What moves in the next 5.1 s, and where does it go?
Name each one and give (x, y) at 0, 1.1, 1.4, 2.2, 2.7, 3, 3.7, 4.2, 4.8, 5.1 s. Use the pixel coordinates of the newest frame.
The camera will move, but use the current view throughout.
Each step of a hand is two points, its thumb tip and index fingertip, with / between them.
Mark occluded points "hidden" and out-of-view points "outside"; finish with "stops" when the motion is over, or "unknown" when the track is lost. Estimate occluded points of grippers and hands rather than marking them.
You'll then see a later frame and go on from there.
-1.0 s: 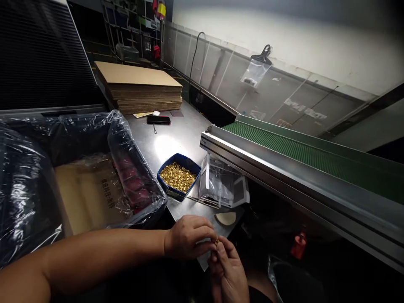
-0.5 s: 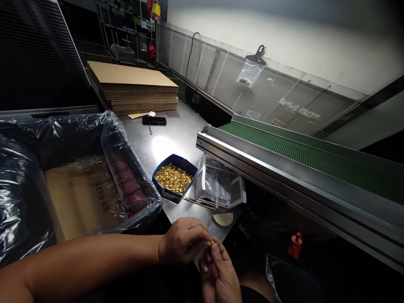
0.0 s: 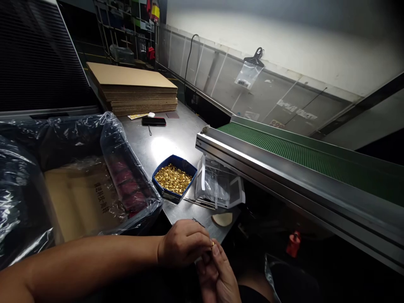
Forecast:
small brass insert: (213, 243) (214, 250) (215, 254) (213, 256) (213, 255) (213, 254) (212, 255) (211, 257) hidden hidden
left hand: (209, 250)/(213, 247) (212, 255)/(217, 248) (213, 259)/(219, 251) (213, 259)/(216, 255) (216, 258)/(214, 254) (215, 257)/(214, 254) (214, 266)/(214, 255) (214, 265)/(212, 257) (208, 270)/(190, 261) (196, 289)/(186, 269)
right hand: (214, 246)/(212, 241) (215, 249)/(208, 245) (216, 252)/(209, 247) (215, 255)/(209, 251) (216, 254)/(210, 253) (215, 255)/(210, 255) (215, 257)/(210, 258) (214, 259)/(207, 257) (205, 243)/(202, 248) (201, 231)/(201, 234)

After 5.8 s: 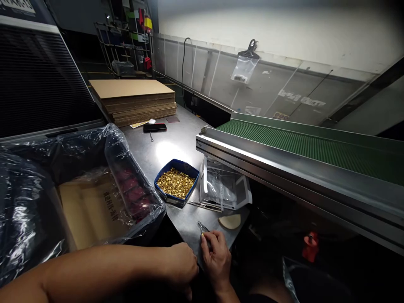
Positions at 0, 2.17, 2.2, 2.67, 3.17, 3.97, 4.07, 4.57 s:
left hand: outside/(188, 275) outside/(189, 281) outside/(189, 281) outside/(189, 280) outside/(189, 280) (208, 259)/(203, 250) (207, 250)/(205, 242) (214, 251)/(215, 250)
right hand: (204, 238)/(202, 236) (207, 238)/(205, 236) (207, 238)/(205, 236) (206, 238)/(204, 236) (206, 237)/(204, 236) (211, 233)/(211, 232) (212, 232)/(213, 232) (217, 253)/(213, 256)

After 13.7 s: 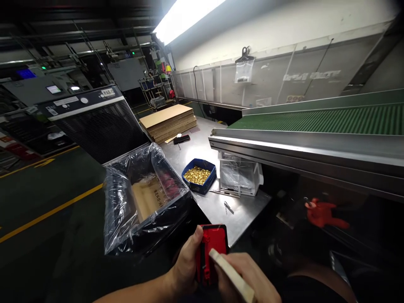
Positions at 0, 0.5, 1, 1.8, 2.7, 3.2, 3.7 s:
red and black plastic housing: (211, 252) (216, 255) (219, 258) (213, 248) (216, 267) (206, 260) (202, 255)
left hand: (201, 225)/(217, 242) (198, 218)/(232, 243) (198, 222)/(230, 244) (214, 277)/(219, 223) outside/(225, 238) (182, 244)/(216, 233) (179, 228)/(214, 234)

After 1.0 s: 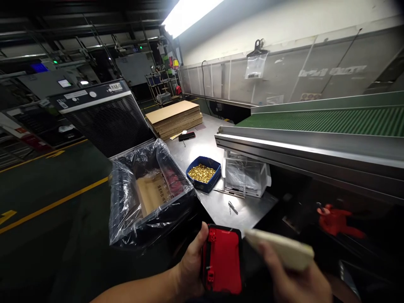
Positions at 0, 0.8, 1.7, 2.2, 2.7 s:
red and black plastic housing: (223, 260) (218, 249) (220, 269) (210, 261) (205, 255)
left hand: (203, 221)/(234, 246) (219, 280)/(224, 224) outside/(231, 240) (186, 243)/(221, 234) (183, 227)/(218, 235)

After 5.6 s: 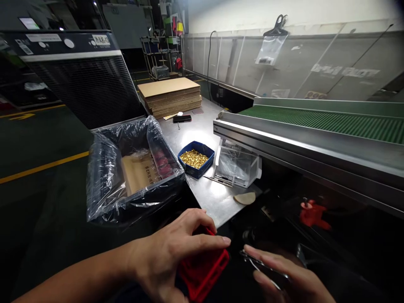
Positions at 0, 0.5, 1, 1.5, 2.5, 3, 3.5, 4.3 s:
red and black plastic housing: (203, 268) (202, 260) (202, 242) (193, 261) (175, 274) (184, 280) (187, 274) (194, 282)
metal nail clipper: hidden hidden hidden hidden (233, 230) (211, 236) (191, 249) (204, 249)
left hand: outside/(231, 242) outside/(223, 230) (218, 286)/(214, 225) outside/(203, 250) (188, 238)/(174, 252) (186, 229)/(203, 250) (183, 218)/(205, 239) (188, 219)/(212, 250)

